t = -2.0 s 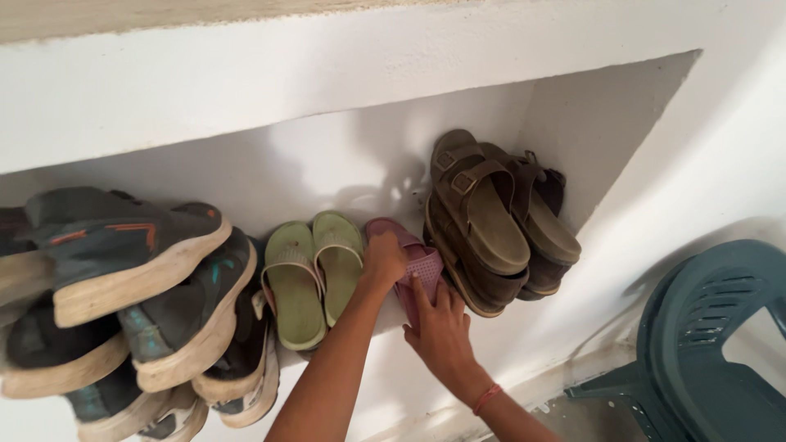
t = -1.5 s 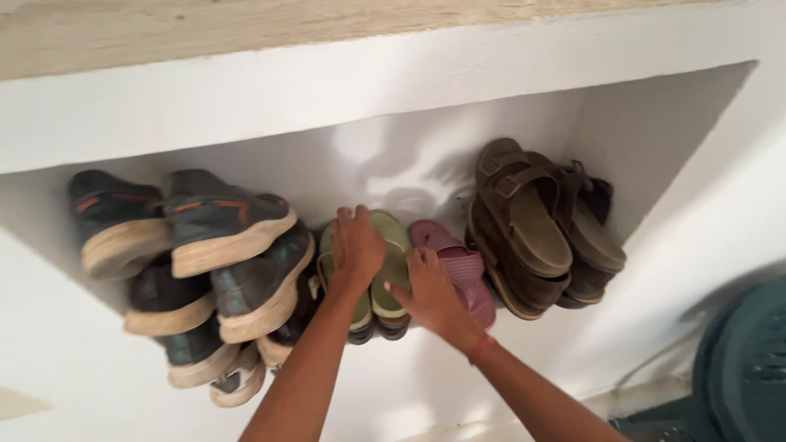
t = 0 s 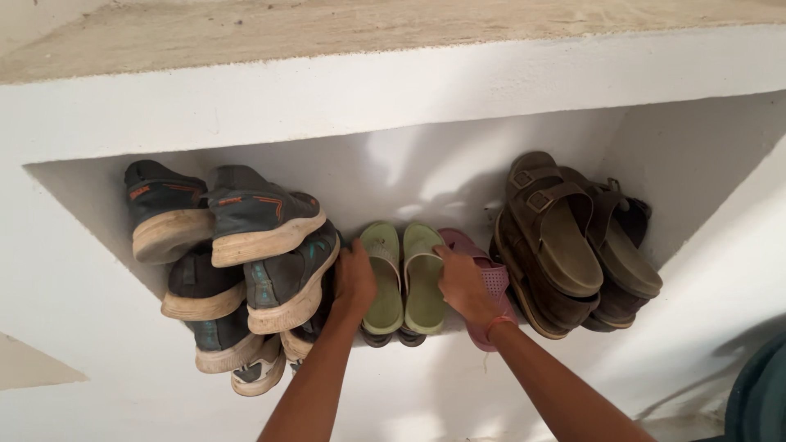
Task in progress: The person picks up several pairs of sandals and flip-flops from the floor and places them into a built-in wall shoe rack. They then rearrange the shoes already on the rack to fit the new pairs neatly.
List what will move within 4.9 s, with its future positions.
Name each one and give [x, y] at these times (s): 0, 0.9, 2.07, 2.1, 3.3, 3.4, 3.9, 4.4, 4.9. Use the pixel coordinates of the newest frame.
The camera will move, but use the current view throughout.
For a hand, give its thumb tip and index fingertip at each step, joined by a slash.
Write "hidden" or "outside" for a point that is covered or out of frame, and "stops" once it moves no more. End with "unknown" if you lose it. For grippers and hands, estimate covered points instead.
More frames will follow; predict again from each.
green flip-flop (right foot): [424, 277] [423, 268] [423, 263] [422, 263] [416, 268] [416, 268] [420, 260] [416, 262] [415, 267]
left hand: [362, 274]/[359, 248] [396, 296]/[352, 279] [388, 301]/[361, 297] [390, 301]/[360, 297] [404, 291]/[358, 255] [405, 289]/[365, 255] [458, 282]/[448, 254] [442, 274]/[430, 249] [471, 298]/[451, 267]
right hand: [447, 275]/[436, 252] [416, 303]/[443, 288] [426, 295]/[443, 285] [424, 295]/[443, 285] [437, 282]/[433, 247] [439, 282]/[431, 246] [481, 315]/[477, 275] [465, 287]/[478, 268] [462, 277]/[469, 262]

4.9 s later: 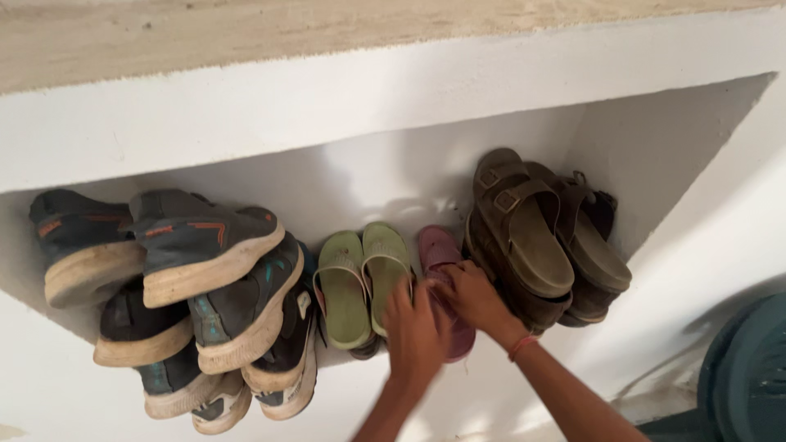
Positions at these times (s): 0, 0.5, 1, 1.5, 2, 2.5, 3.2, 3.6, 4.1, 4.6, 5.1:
pink flip-flop pair: [445, 290] [443, 287] [443, 288] [445, 284] [445, 286] [442, 281] [441, 281] [445, 272] [451, 288] stops
left hand: [444, 308]/[423, 276] [464, 354]/[449, 298] [473, 348]/[460, 302] [489, 335]/[465, 313] [496, 329]/[471, 302] [492, 323]/[472, 308] [496, 334]/[471, 300] [497, 267]/[475, 274] [535, 239]/[473, 228] [528, 242]/[479, 220] [517, 241]/[476, 218]
right hand: [435, 284]/[442, 267] [433, 266]/[441, 248] [429, 266]/[426, 251] [419, 268]/[430, 249] [417, 263]/[439, 251] [415, 254]/[431, 249] [417, 272]/[428, 266] [515, 203]/[505, 201] [578, 252]/[605, 245] [602, 257]/[609, 278] [606, 260]/[592, 274]

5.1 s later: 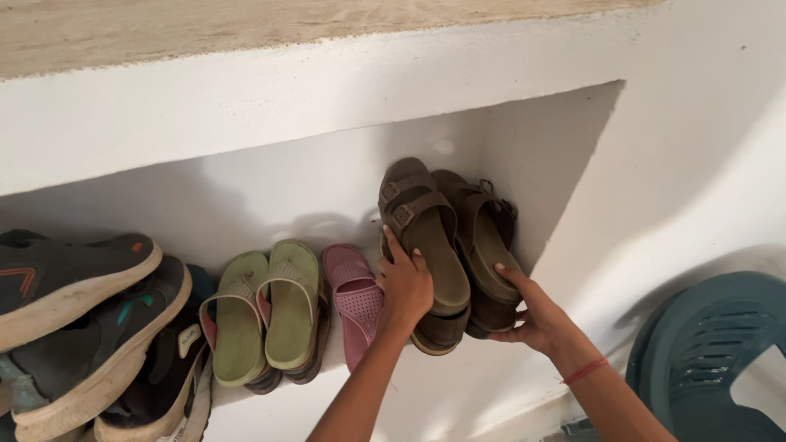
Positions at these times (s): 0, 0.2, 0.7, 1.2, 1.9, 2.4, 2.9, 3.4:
pink flip-flop pair: [356, 304] [356, 304] [356, 304] [346, 318] [332, 364] stops
brown buckled sandal (left foot): [424, 237] [423, 234] [412, 237] [405, 273] stops
brown buckled sandal (right foot): [484, 239] [482, 235] [469, 232] [483, 268] [482, 307] stops
left hand: [418, 251]/[381, 229] [416, 248]/[381, 226] [415, 256]/[370, 238] [353, 339]/[310, 303] outside outside outside outside
right hand: [499, 268]/[498, 280] [497, 262]/[502, 276] [499, 258]/[502, 271] [438, 326]/[496, 291] outside outside outside outside

